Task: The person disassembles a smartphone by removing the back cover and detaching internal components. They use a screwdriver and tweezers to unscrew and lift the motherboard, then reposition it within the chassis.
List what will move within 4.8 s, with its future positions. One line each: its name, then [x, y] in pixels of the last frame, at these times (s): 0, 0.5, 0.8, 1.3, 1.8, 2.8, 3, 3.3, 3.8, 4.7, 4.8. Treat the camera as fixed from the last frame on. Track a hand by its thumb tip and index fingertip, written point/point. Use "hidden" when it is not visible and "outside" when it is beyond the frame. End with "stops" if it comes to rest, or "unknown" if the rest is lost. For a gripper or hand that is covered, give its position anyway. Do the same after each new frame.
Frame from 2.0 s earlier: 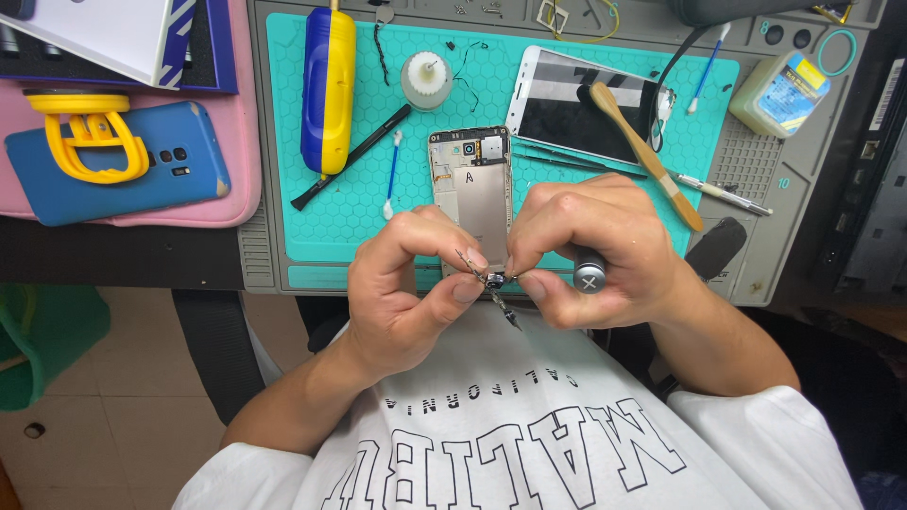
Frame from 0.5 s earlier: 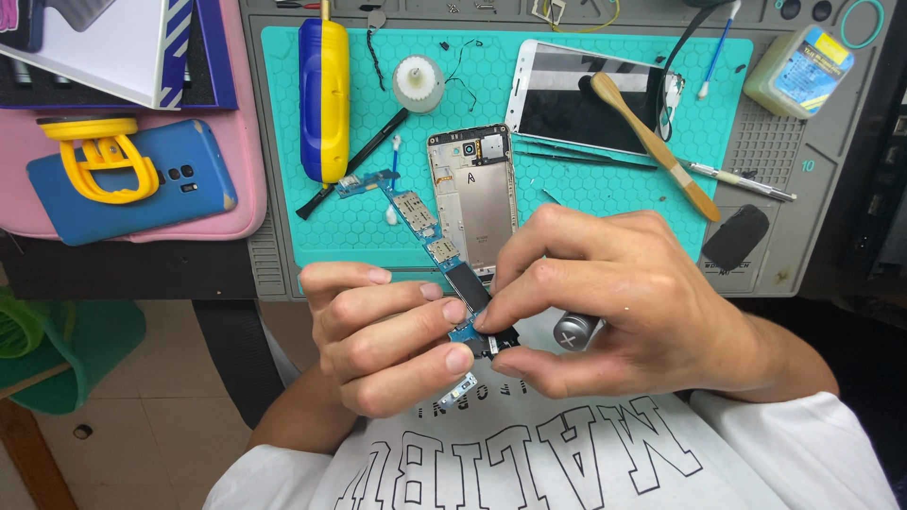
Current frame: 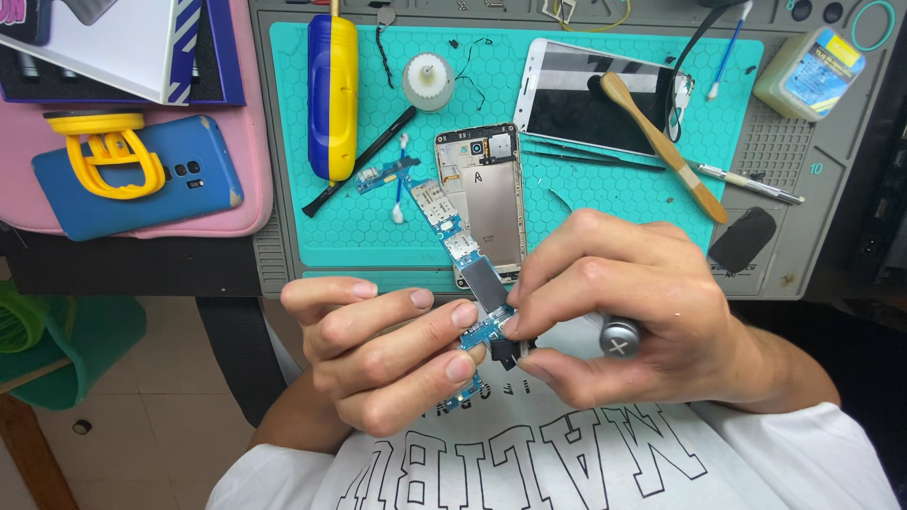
blue phone motherboard: [462, 269] [487, 255] [496, 271] [468, 259] [460, 228] [475, 257] [479, 259] [483, 256] [503, 259] [495, 272] [497, 263]
small black phone component: [509, 350] [525, 339] [534, 302] [530, 228] [543, 200] [559, 201] [527, 225] [523, 223] [544, 213] [557, 200] [586, 182]
black precision screwdriver: [618, 333] [635, 331] [621, 292] [611, 247] [624, 227] [633, 212] [602, 226] [602, 228] [620, 221] [602, 218] [627, 203]
left hand: [464, 354]/[454, 364] [434, 369]/[446, 381] [466, 328]/[429, 346] [454, 271]/[456, 249] [487, 243]/[465, 221] [464, 235]/[426, 213] [465, 236]/[430, 215] [471, 244]/[434, 205] [490, 241]/[450, 209] [492, 216]/[476, 204] [490, 230]/[478, 226]
right hand: [511, 357]/[515, 328] [533, 349]/[536, 315] [548, 323]/[554, 281] [548, 260]/[559, 225] [570, 232]/[567, 198] [587, 217]/[571, 200] [552, 238]/[538, 221] [541, 237]/[537, 219] [563, 228]/[558, 209] [578, 221]/[557, 203] [602, 200]/[583, 185]

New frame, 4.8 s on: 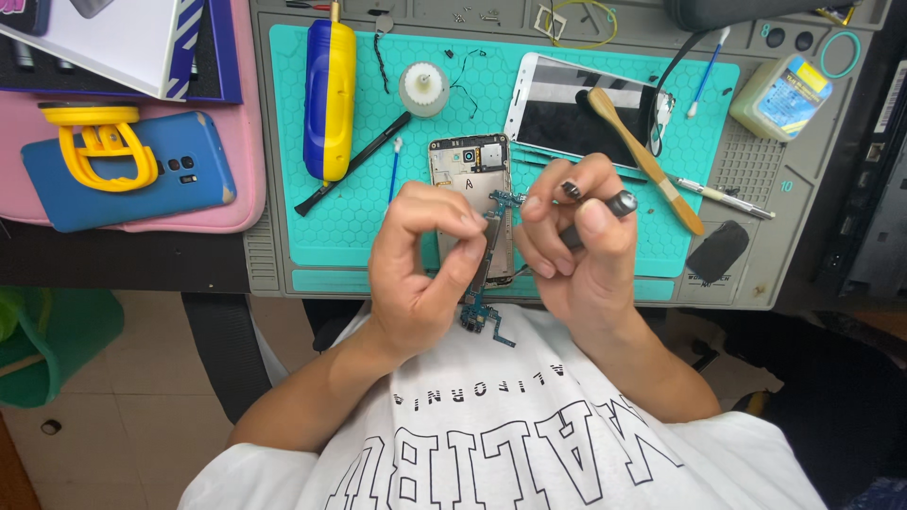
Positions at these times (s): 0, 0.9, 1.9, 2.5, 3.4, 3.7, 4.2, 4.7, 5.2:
blue phone motherboard: [485, 265] [490, 286] [479, 242] [462, 227] [472, 232] [466, 224] [476, 208] [500, 227] [486, 236]
small black phone component: [571, 190] [603, 196] [515, 243] [518, 227] [519, 233] [519, 229] [565, 228] [528, 219] [520, 234]
black precision screwdriver: [609, 211] [661, 213] [599, 269] [594, 262] [599, 238] [586, 228] [647, 233] [608, 238] [599, 261]
left hand: [479, 233]/[467, 229] [473, 302]/[498, 287] [485, 250]/[475, 243] [505, 238]/[482, 225] [508, 241]/[504, 236] [505, 238]/[493, 221] [498, 220]/[490, 191] [500, 239]/[516, 228] [504, 238]/[497, 244]
right hand: [587, 207]/[568, 193] [621, 214]/[613, 201] [518, 260]/[540, 241] [522, 239]/[544, 233] [522, 234]/[524, 212] [522, 241]/[524, 221] [563, 246]/[586, 220] [524, 235]/[547, 218] [511, 246]/[534, 235]

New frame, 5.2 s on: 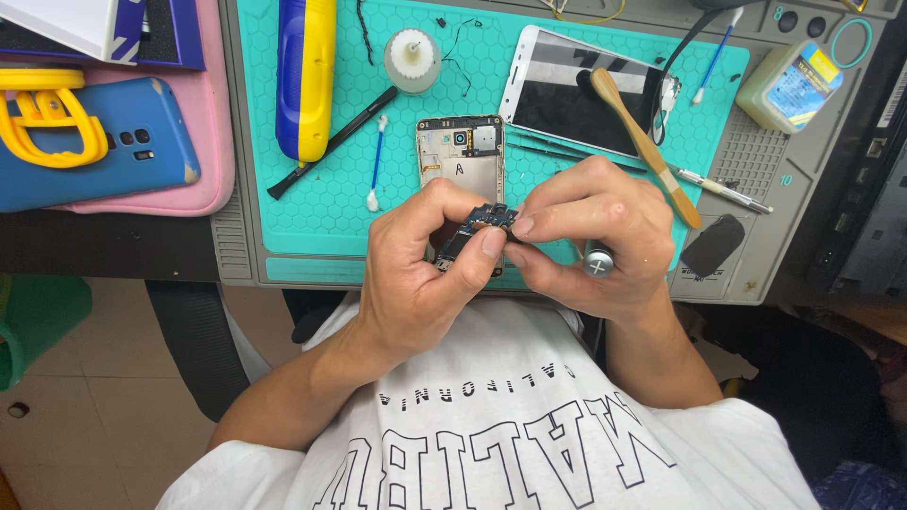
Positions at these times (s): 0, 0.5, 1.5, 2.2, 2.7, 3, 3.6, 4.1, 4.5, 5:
blue phone motherboard: [476, 228] [473, 235] [474, 239] [472, 244] [486, 248] [483, 254] [476, 257] [488, 271] [478, 269] [478, 268]
black precision screwdriver: [597, 258] [603, 279] [596, 276] [593, 270] [588, 244] [589, 247] [594, 260] [597, 282] [608, 285] [621, 327]
left hand: [496, 231]/[488, 237] [494, 238]/[486, 241] [485, 247]/[489, 236] [488, 244]/[484, 239] [493, 242]/[487, 234] [489, 247]/[488, 241] [488, 258]/[487, 252] [493, 270]/[494, 264] [494, 277]/[491, 262] [486, 278]/[494, 258]
right hand: [503, 239]/[529, 228] [508, 246]/[525, 241] [500, 241]/[525, 246] [504, 247]/[526, 246] [508, 245]/[514, 229] [506, 246]/[514, 231] [509, 279]/[519, 245] [509, 269]/[525, 258] [522, 282]/[540, 264] [512, 285]/[541, 281]

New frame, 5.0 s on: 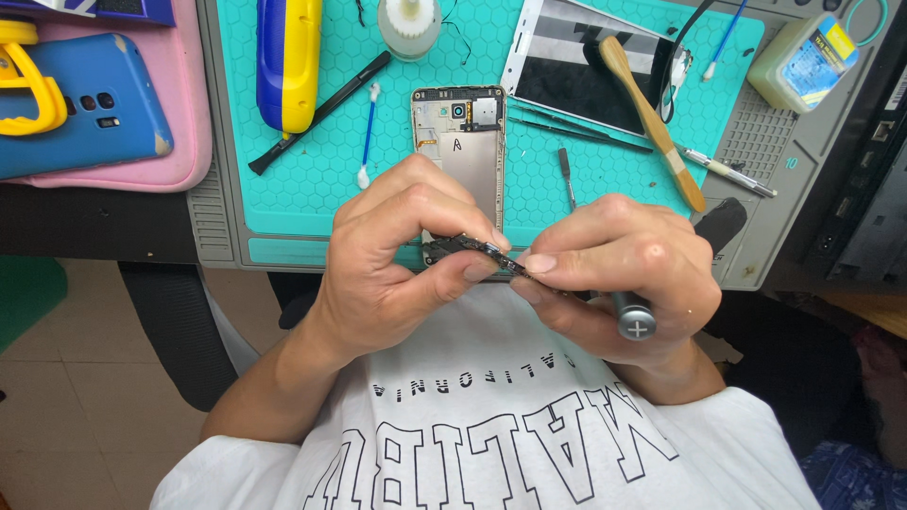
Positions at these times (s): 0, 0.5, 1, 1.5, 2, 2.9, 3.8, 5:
blue phone motherboard: [479, 251] [473, 277] [475, 197] [445, 175] [436, 170] [445, 171] [432, 171] [429, 174]
black precision screwdriver: [631, 315] [629, 356] [633, 191] [529, 266] [505, 286] [489, 263] [490, 276] [493, 281]
phone chassis marked A: [461, 160] [461, 160] [461, 160] [461, 160] [461, 160] [461, 160] [447, 175] [449, 176]
left hand: [489, 261]/[497, 241] [489, 274]/[488, 275] [459, 212]/[458, 177] [437, 185]/[406, 141] [431, 178]/[414, 116] [446, 285]/[413, 215] [447, 264]/[417, 202] [441, 278]/[425, 209]
right hand: [514, 269]/[547, 266] [516, 311]/[535, 302] [543, 178]/[568, 159] [470, 258]/[486, 237] [456, 272]/[479, 261] [444, 264]/[465, 245] [438, 274]/[455, 258] [439, 279]/[466, 267]

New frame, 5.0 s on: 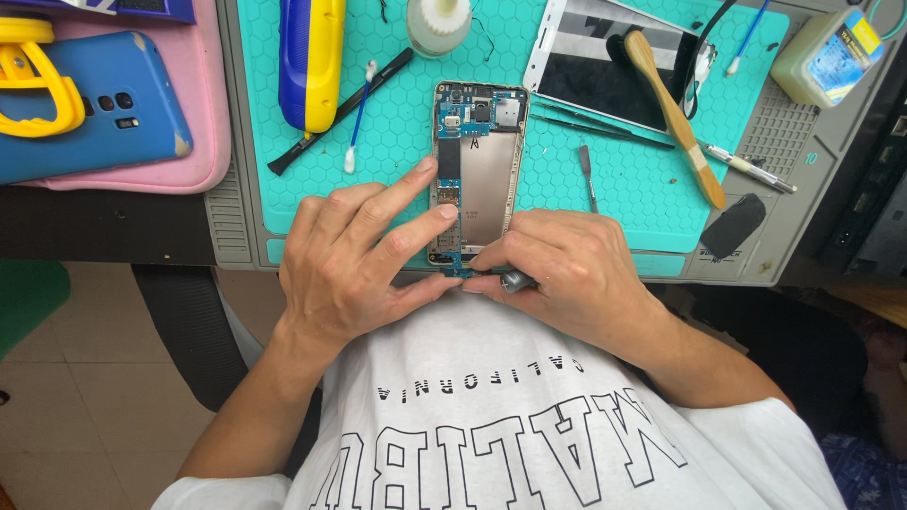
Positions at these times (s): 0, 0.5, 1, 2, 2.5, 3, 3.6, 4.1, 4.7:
black precision screwdriver: [514, 280] [506, 261] [540, 231] [514, 218] [514, 226] [536, 220] [705, 231] [691, 215] [614, 135]
left hand: [464, 279]/[447, 208] [460, 249]/[446, 198] [463, 251]/[447, 196] [464, 253]/[450, 192] [467, 262]/[460, 210] [397, 257]/[352, 201] [373, 144]/[379, 153] [390, 198]/[433, 200] [482, 269]/[466, 225]
right hand: [460, 279]/[487, 266] [459, 264]/[481, 248] [478, 235]/[499, 189] [473, 214]/[478, 177] [477, 224]/[479, 191] [496, 221]/[496, 172] [728, 275]/[666, 180] [728, 245]/[684, 190] [616, 167]/[615, 147]

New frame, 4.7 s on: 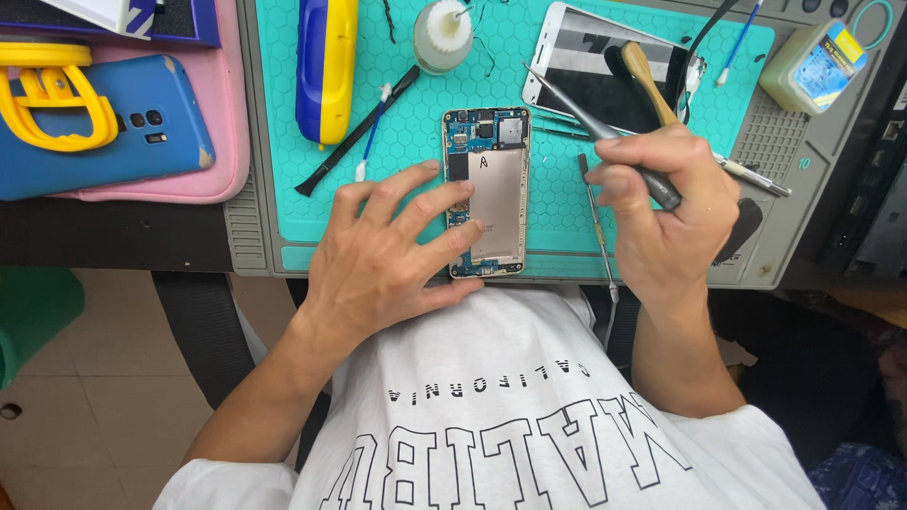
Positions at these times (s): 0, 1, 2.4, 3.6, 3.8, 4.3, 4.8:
blue phone motherboard: [458, 176] [456, 315] [473, 266] [430, 203] stops
black precision screwdriver: [609, 142] [604, 144] [595, 159] [624, 44] [673, 45] [678, 217] [656, 221]
phone chassis marked A: [486, 193] [494, 317] [505, 281] [461, 212] stops
white phone display panel: [607, 71] [607, 71] [607, 71] [590, 85] [591, 83] [592, 107] [598, 107]
bamboo toothbrush: [662, 109] [662, 109] [662, 109] [618, 81] [648, 65] [655, 139] [634, 138]
left hand: [486, 273]/[471, 230] [484, 429]/[474, 379] [479, 285]/[472, 215] [436, 220]/[421, 161] stops
right hand: [613, 172]/[612, 153] [559, 264]/[632, 218] [564, 236]/[621, 214] [598, 112]/[630, 38] [617, 77]/[643, 76] [642, 127]/[620, 168] [621, 136]/[615, 168]

